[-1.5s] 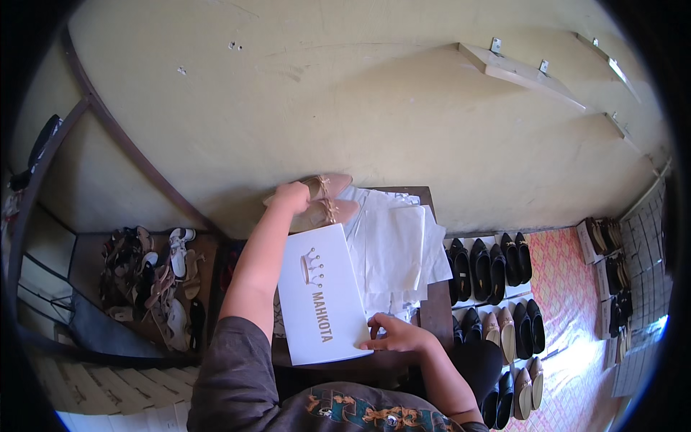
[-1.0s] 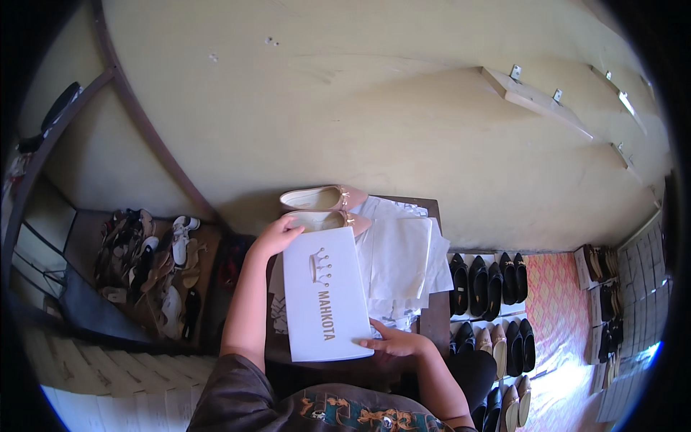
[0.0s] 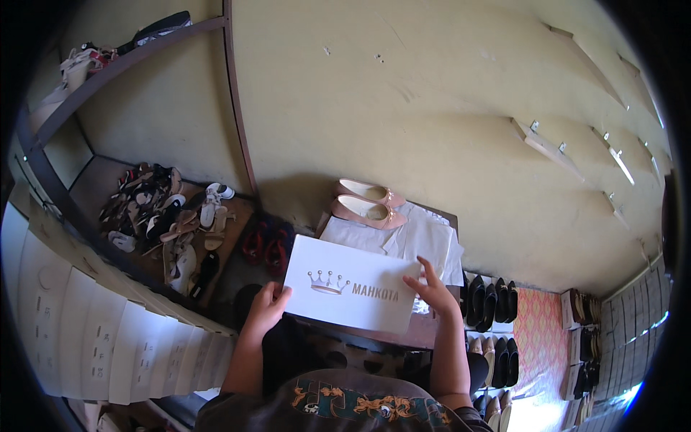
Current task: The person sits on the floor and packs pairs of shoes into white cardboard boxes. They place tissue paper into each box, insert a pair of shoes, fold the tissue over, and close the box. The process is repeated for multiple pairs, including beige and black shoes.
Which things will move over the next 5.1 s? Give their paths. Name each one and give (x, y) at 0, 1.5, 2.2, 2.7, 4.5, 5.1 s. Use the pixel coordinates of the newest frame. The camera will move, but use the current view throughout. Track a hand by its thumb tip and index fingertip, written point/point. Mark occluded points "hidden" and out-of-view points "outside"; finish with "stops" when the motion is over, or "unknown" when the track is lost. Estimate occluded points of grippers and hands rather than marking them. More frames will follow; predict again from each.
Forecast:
white MAHKOTA shoe box: (351, 286) (348, 275) (323, 262) (319, 267) (316, 288) (316, 240)
left hand: (290, 289)/(285, 291) (331, 332)/(326, 294) (265, 292)/(266, 276) (249, 290)/(227, 277) (324, 356)/(329, 349) (324, 328)/(324, 312)
right hand: (405, 279)/(421, 260) (386, 301)/(379, 297) (362, 317)/(373, 296) (363, 315)/(372, 295) (372, 347)/(383, 328) (377, 309)/(386, 285)

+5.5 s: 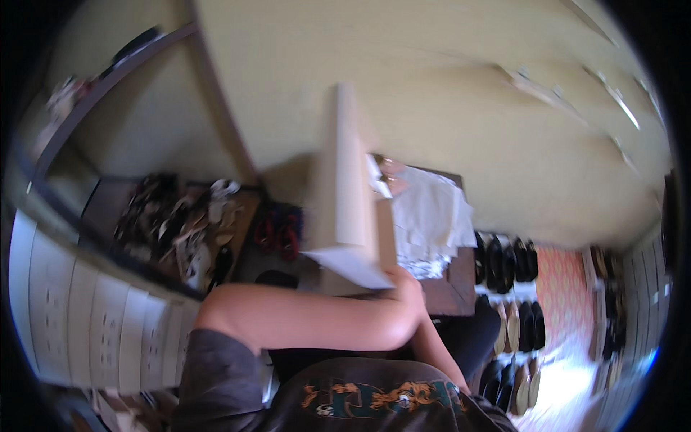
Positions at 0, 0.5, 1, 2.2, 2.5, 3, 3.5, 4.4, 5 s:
white MAHKOTA shoe box: (348, 211) (417, 208) (361, 205) (343, 256) stops
white tissue paper sheet: (423, 216) (423, 216) (423, 216) (423, 216) (435, 205) (465, 158) (441, 143) (425, 245) (435, 242)
left hand: (404, 311)/(393, 313) (459, 324)/(451, 325) (363, 283)/(363, 279) (364, 311)/(363, 308) (365, 312)/(364, 308) (386, 251)/(387, 239) (405, 216)/(419, 227) (372, 251)/(371, 241) (382, 288)/(388, 248)
right hand: (397, 279)/(392, 264) (420, 283)/(415, 270) (423, 270)/(434, 245) (414, 246)/(416, 235) (427, 224)/(428, 224) (492, 162)/(483, 153) (515, 140)/(506, 126) (480, 247)/(475, 245) (485, 241)/(478, 231)

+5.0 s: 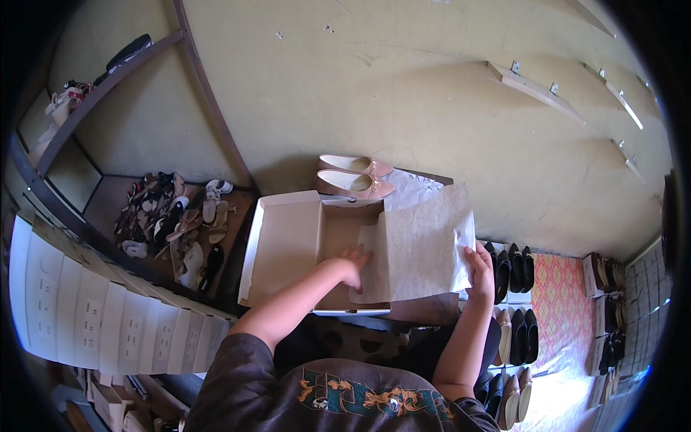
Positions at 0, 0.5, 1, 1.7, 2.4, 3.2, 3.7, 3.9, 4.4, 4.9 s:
beige flat shoe with gold bow: (355, 165) (355, 165) (355, 165) (355, 165) (355, 165) (359, 163) (333, 138) (330, 184) (353, 255) (364, 256)
left hand: (361, 293)/(370, 252) (376, 294)/(376, 247) (380, 293)/(379, 246) (370, 292)/(372, 245) (348, 178)/(347, 179) (360, 164)/(359, 163) (338, 128)/(335, 120) (346, 188)/(328, 161) (370, 258)/(356, 232) (379, 263)/(368, 235)
right hand: (467, 249)/(461, 238) (467, 249)/(463, 240) (469, 254)/(466, 234) (470, 254)/(467, 233) (474, 254)/(461, 237) (445, 260)/(443, 248) (448, 258)/(445, 246) (450, 256)/(446, 244) (454, 255)/(447, 242) (456, 257)/(449, 244)

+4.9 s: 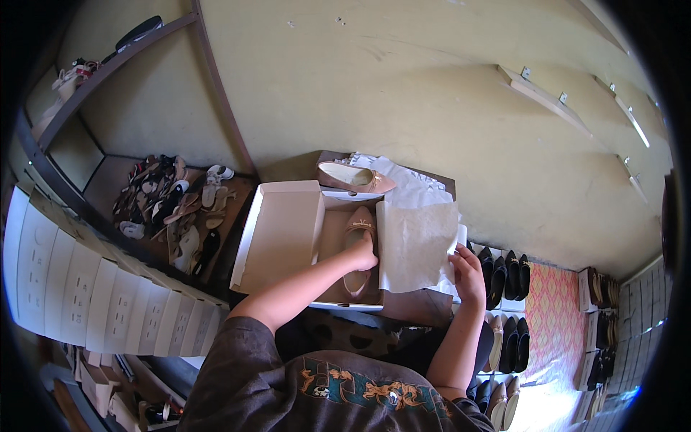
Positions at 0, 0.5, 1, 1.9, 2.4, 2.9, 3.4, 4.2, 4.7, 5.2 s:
beige flat shoe with gold bow: (360, 251) (365, 255) (366, 255) (362, 291) stops
beige flat shoe with gold bow: (356, 178) (356, 178) (356, 178) (356, 178) (356, 178) (356, 178) (356, 178) (351, 180) (354, 159) (291, 214)
white tissue paper sheet: (418, 246) (421, 244) (416, 228) (360, 228) (335, 233) (342, 236) (345, 243) (335, 227) stops
left hand: (374, 259)/(365, 230) (373, 260)/(373, 237) (371, 260)/(379, 245) (327, 203)/(328, 206) (333, 239)/(314, 217) (353, 275)/(356, 269) (334, 293)/(326, 290) (325, 217)/(331, 211) (330, 205)/(330, 199) (265, 212)/(298, 195)
right hand: (452, 258)/(446, 245) (456, 256)/(451, 242) (433, 243)/(423, 233) (362, 232)/(361, 219) (325, 254)/(328, 230) (334, 246)/(335, 233) (329, 240)/(333, 228) (371, 194)/(366, 185) (371, 180)/(370, 175) (313, 248)/(309, 230)

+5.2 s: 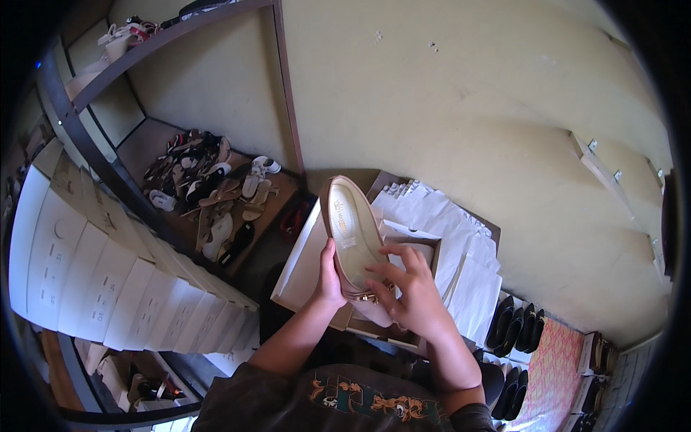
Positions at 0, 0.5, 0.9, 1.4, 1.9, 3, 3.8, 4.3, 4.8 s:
beige flat shoe with gold bow: (356, 246) (332, 269) (337, 270) (361, 284) (366, 288) (346, 290) (413, 274) (411, 280) (432, 270)
left hand: (329, 238)/(362, 224) (322, 272)/(347, 247) (346, 262)/(359, 243) (373, 260)/(386, 265) (373, 263)/(385, 269) (330, 258)/(350, 264) (387, 233)/(419, 258) (374, 243)/(400, 251) (411, 275)/(410, 259)
right hand: (374, 287)/(375, 270) (358, 311)/(353, 309) (348, 310)/(350, 313) (361, 312)/(359, 311) (362, 317)/(362, 315) (397, 312)/(392, 302) (443, 307)/(452, 294) (441, 289)/(446, 278) (424, 301)/(439, 266)

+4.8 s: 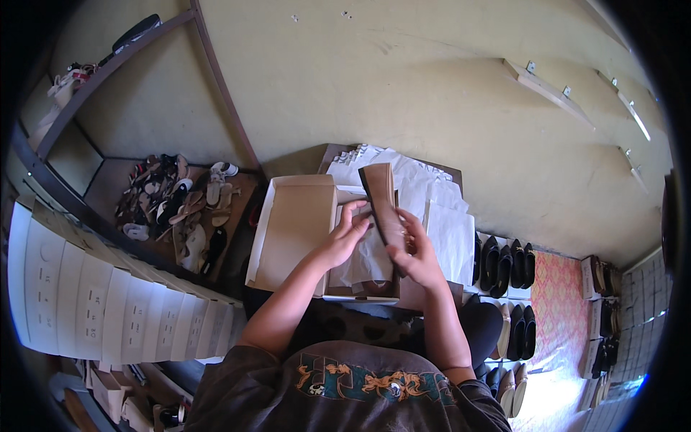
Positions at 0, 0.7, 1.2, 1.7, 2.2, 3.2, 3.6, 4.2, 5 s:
white MAHKOTA shoe box: (327, 240) (327, 240) (327, 240) (327, 240) (327, 240) (331, 236) (364, 235) (365, 245) (190, 379)
beige flat shoe with gold bow: (387, 216) (399, 228) (359, 231) (354, 234) (350, 238) (351, 243) hidden hidden hidden
white tissue paper sheet: (363, 257) (367, 244) (377, 231) (377, 231) (377, 231) (377, 231) hidden hidden hidden
left hand: (372, 229)/(369, 214) (347, 251)/(350, 237) (331, 251)/(333, 237) (333, 254)/(335, 232) (332, 251)/(335, 232) (267, 237)/(253, 220) (375, 257)/(368, 234) (346, 259)/(338, 246) (252, 428)/(213, 411)
right hand: (390, 250)/(397, 213) (409, 256)/(411, 227) (356, 268)/(353, 241) (340, 264)/(342, 241) (341, 277)/(342, 250) (399, 240)/(403, 230) (426, 228)/(399, 234) (404, 247)/(405, 230) (268, 364)/(227, 353)

